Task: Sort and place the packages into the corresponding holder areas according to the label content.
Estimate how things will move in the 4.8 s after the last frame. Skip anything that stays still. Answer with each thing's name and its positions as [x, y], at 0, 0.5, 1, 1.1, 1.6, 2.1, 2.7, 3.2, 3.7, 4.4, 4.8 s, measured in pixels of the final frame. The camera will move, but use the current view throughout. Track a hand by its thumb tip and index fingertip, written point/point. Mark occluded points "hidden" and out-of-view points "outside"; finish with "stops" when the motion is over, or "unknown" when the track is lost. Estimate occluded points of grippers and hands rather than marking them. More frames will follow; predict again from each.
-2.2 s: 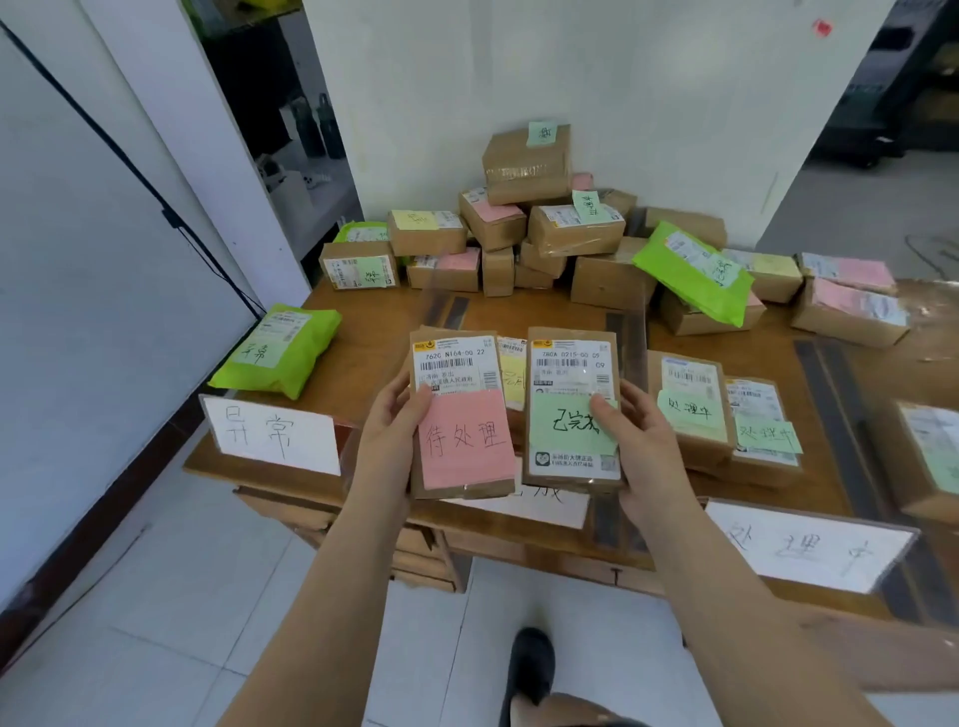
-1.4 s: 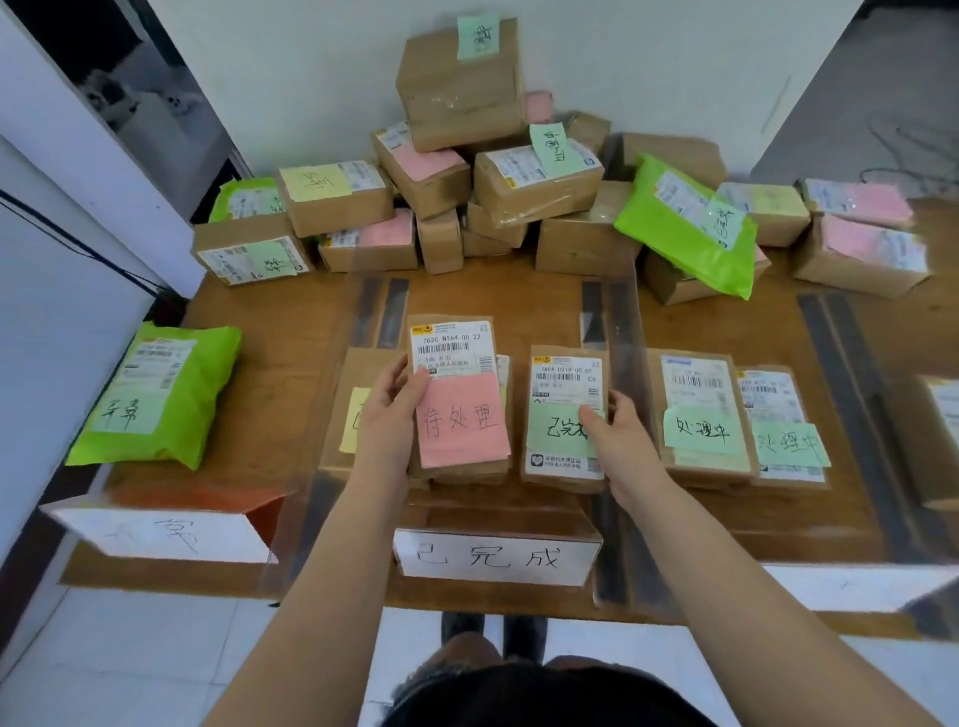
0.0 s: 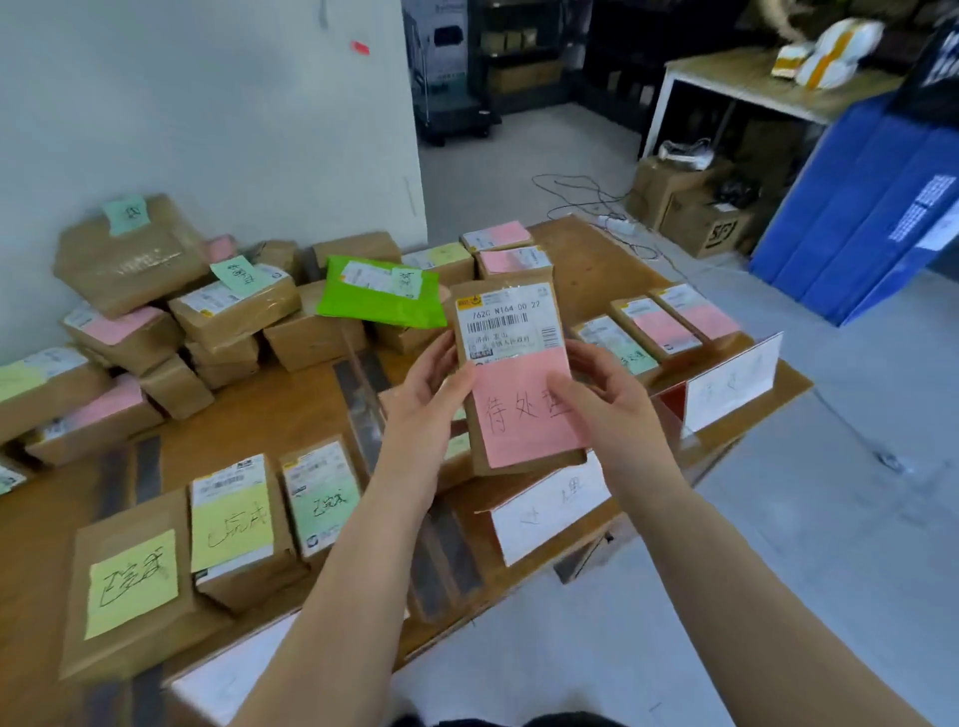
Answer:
cardboard box with pink 待处理 note: [517, 373] [705, 341] [674, 283] [663, 274] [599, 270] [553, 291] [554, 314] [582, 290] stops
left hand: [470, 360]/[458, 325] [694, 324]/[673, 299] [668, 260]/[650, 246] [660, 252]/[639, 240] [608, 242]/[587, 243] [555, 264]/[538, 264] [560, 291]/[546, 288] [600, 261]/[579, 253] [649, 227]/[621, 202] [672, 211]/[643, 195] [639, 220]/[609, 213]
right hand: [549, 365]/[559, 337] [776, 321]/[789, 300] [723, 255]/[716, 244] [709, 247]/[703, 235] [638, 251]/[626, 243] [587, 270]/[575, 263] [591, 296]/[576, 285] [624, 251]/[602, 233] [700, 218]/[674, 185] [699, 199]/[669, 181] [657, 203]/[626, 189]

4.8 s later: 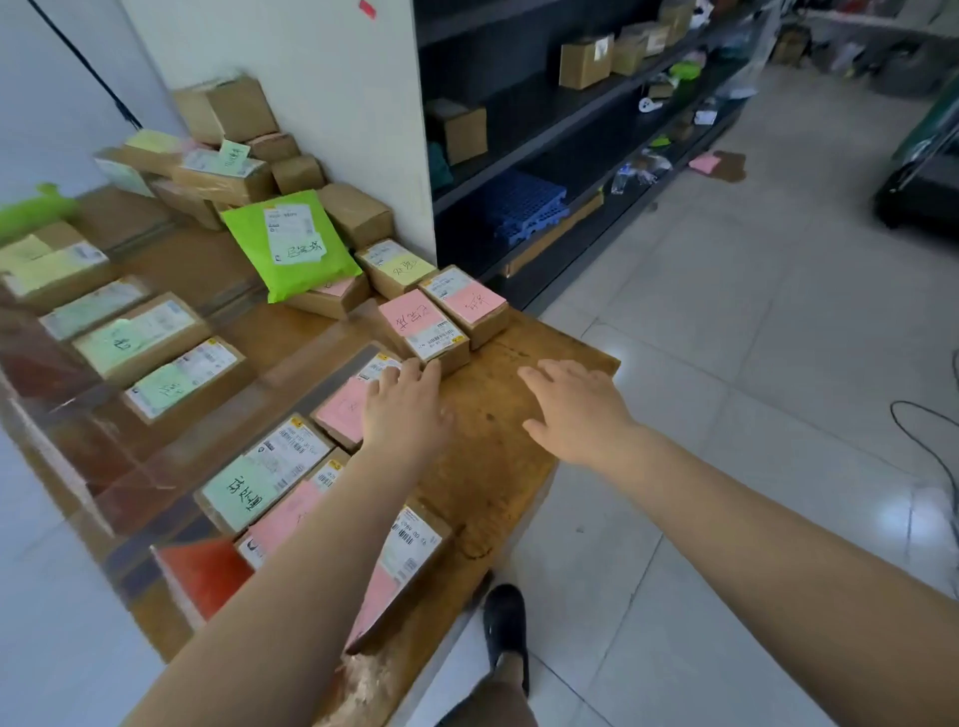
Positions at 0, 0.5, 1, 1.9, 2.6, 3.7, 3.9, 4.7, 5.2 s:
cardboard box with pink 已完成 note: [423, 328] [423, 328] [436, 327] [389, 407] outside hidden outside outside outside
cardboard box with pink 异常 note: [465, 300] [465, 300] [478, 303] [474, 302] [22, 532] outside outside outside outside
left hand: [450, 398]/[433, 354] [438, 342]/[416, 325] [454, 342]/[415, 326] [398, 446]/[349, 441] outside unknown
right hand: [520, 414]/[518, 358] [479, 313]/[485, 285] [483, 312]/[493, 305] [501, 329]/[498, 311] [89, 580]/[114, 495] outside outside outside outside

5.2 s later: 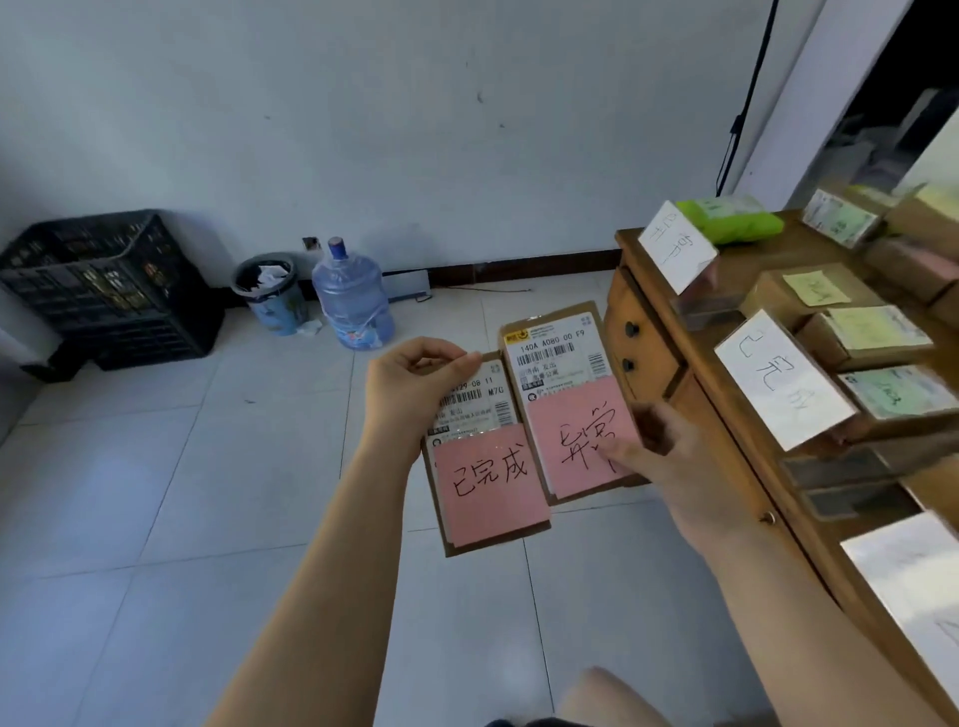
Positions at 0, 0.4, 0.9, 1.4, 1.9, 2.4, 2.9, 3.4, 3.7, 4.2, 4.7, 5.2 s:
cardboard box with pink 已完成 note: [481, 454] [525, 327] [598, 236] [618, 176] [647, 155] [699, 161] [702, 174] [709, 157] [726, 130] [783, 167] [872, 220] [933, 235]
cardboard box with pink 异常 note: [571, 402] [599, 299] [663, 230] [681, 187] [715, 185] [763, 232] [755, 271] [751, 239] stops
left hand: [480, 358]/[463, 361] [534, 249]/[523, 249] [618, 177]/[609, 171] [644, 134]/[639, 130] [679, 124]/[674, 117] [731, 139]/[729, 132] [736, 159]/[735, 151] [750, 141]/[748, 135] [777, 122]/[773, 115] [823, 155]/[847, 150] [861, 222]/[888, 200] [916, 224]/[935, 216]
right hand: [598, 442]/[602, 410] [618, 298]/[625, 288] [676, 223]/[695, 201] [685, 172]/[708, 161] [709, 169]/[733, 168] [757, 211]/[777, 222] [751, 246]/[768, 261] [762, 207]/[784, 223] [728, 119]/[758, 130] [778, 164]/[811, 166] [871, 236]/[912, 237] [935, 249]/outside

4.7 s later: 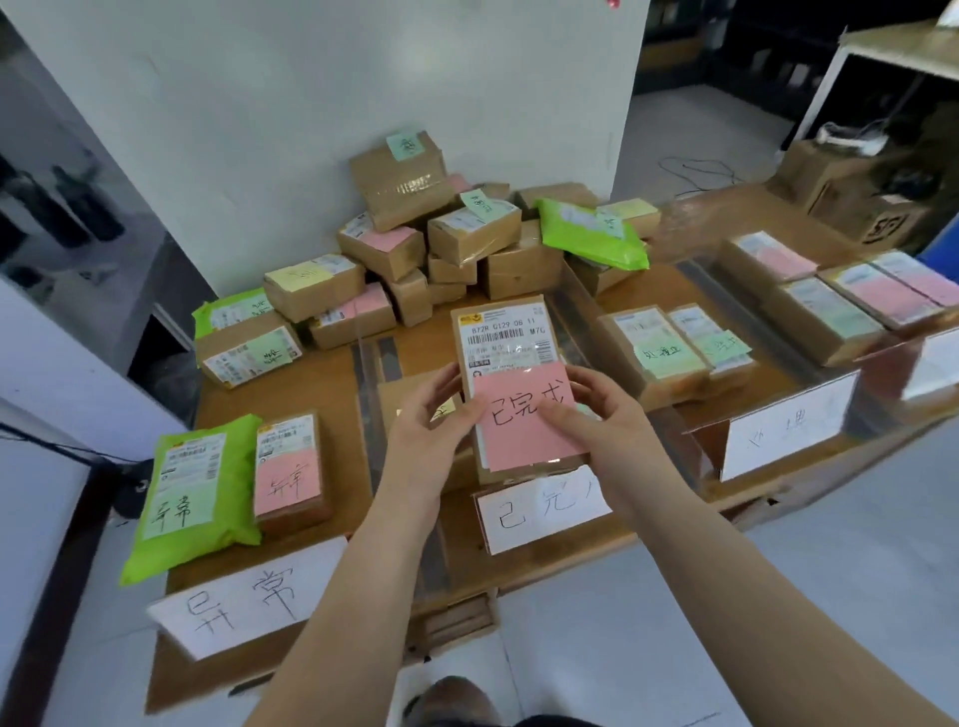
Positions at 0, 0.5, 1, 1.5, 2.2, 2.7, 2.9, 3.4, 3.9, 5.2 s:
cardboard box with pink 已完成 note: [515, 388] [477, 331] [423, 304] [417, 342] [407, 347] stops
cardboard box with green 异常 note: [249, 349] [249, 349] [249, 349] [249, 349] [249, 349] [249, 349] [249, 349] [249, 349] [249, 349] [180, 357]
cardboard box with yellow 异常 note: [315, 286] [315, 286] [315, 286] [315, 286] [315, 286] [315, 286] [315, 286] [315, 286] [315, 286] [273, 286]
left hand: [484, 392]/[462, 356] [448, 332]/[432, 312] [398, 300]/[391, 290] [392, 339]/[384, 328] [398, 334]/[387, 314] [299, 344]/[271, 310] [262, 393]/[225, 347] [147, 433]/[99, 376] [137, 365]/[124, 330] [134, 334]/[122, 327]
right hand: [532, 395]/[558, 362] [493, 332]/[503, 308] [434, 306]/[439, 295] [424, 346]/[429, 340] [423, 348]/[419, 336] [369, 323]/[357, 281] [335, 366]/[318, 315] [259, 402]/[240, 350] [238, 333]/[251, 305] [260, 300]/[300, 300]

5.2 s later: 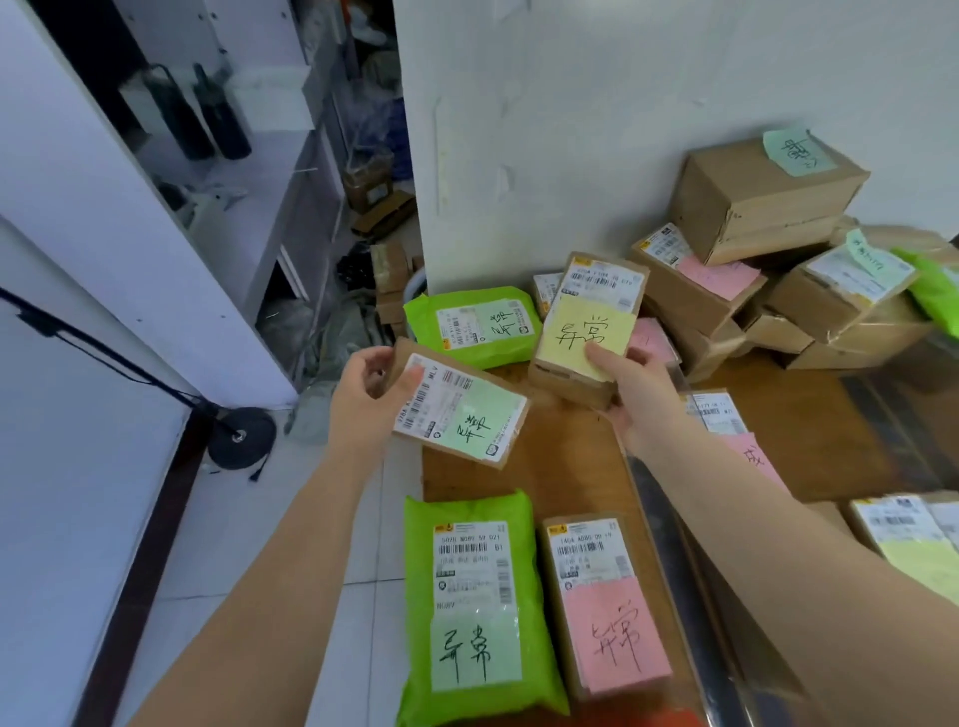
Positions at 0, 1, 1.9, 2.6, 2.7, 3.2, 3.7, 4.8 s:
cardboard box with green 异常 note: [457, 405] [550, 623] [515, 630] [545, 520] [545, 474] [459, 421] [467, 443] [477, 452]
cardboard box with yellow 异常 note: [589, 327] [685, 519] [660, 582] [674, 596] stops
cardboard box with pink 待处理 note: [653, 348] [653, 348] [653, 348] [653, 348] [653, 348] [653, 348] [653, 348] [621, 348]
left hand: [416, 368]/[394, 350] [529, 519]/[524, 521] [499, 540]/[492, 536] [517, 431]/[502, 417] [501, 415]/[476, 392] [449, 441]/[430, 414] [451, 469]/[434, 444] [456, 351]/[423, 342]
right hand: [583, 351]/[609, 350] [716, 579]/[738, 515] [666, 638]/[678, 555] [551, 530]/[554, 487] [557, 486]/[559, 459] [466, 423]/[481, 414] [476, 444]/[486, 443] [603, 376]/[576, 320]

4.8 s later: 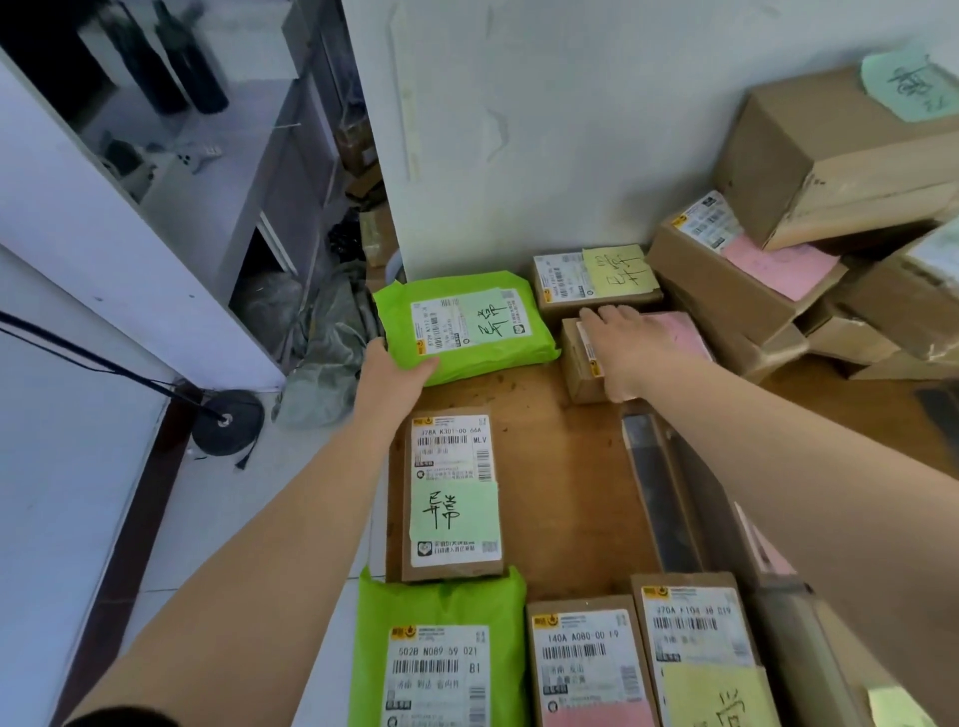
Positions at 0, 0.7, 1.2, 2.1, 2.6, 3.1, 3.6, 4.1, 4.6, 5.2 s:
small green mailer bag with 异常 note: [466, 324] [449, 334] [411, 310] [592, 484] outside outside outside outside hidden hidden
cardboard box with pink 待处理 note: [641, 354] [566, 312] [577, 290] [672, 433] [619, 438] [846, 688] hidden hidden hidden outside
left hand: [434, 354]/[395, 340] [376, 355]/[375, 360] [305, 281]/[311, 287] [528, 374]/[530, 379] [630, 429]/[552, 335] [778, 636]/[661, 461] unknown
right hand: [617, 388]/[586, 315] [536, 346]/[567, 243] [517, 277]/[615, 170] [602, 383]/[687, 312] [585, 350]/[683, 285] [910, 722]/outside unknown

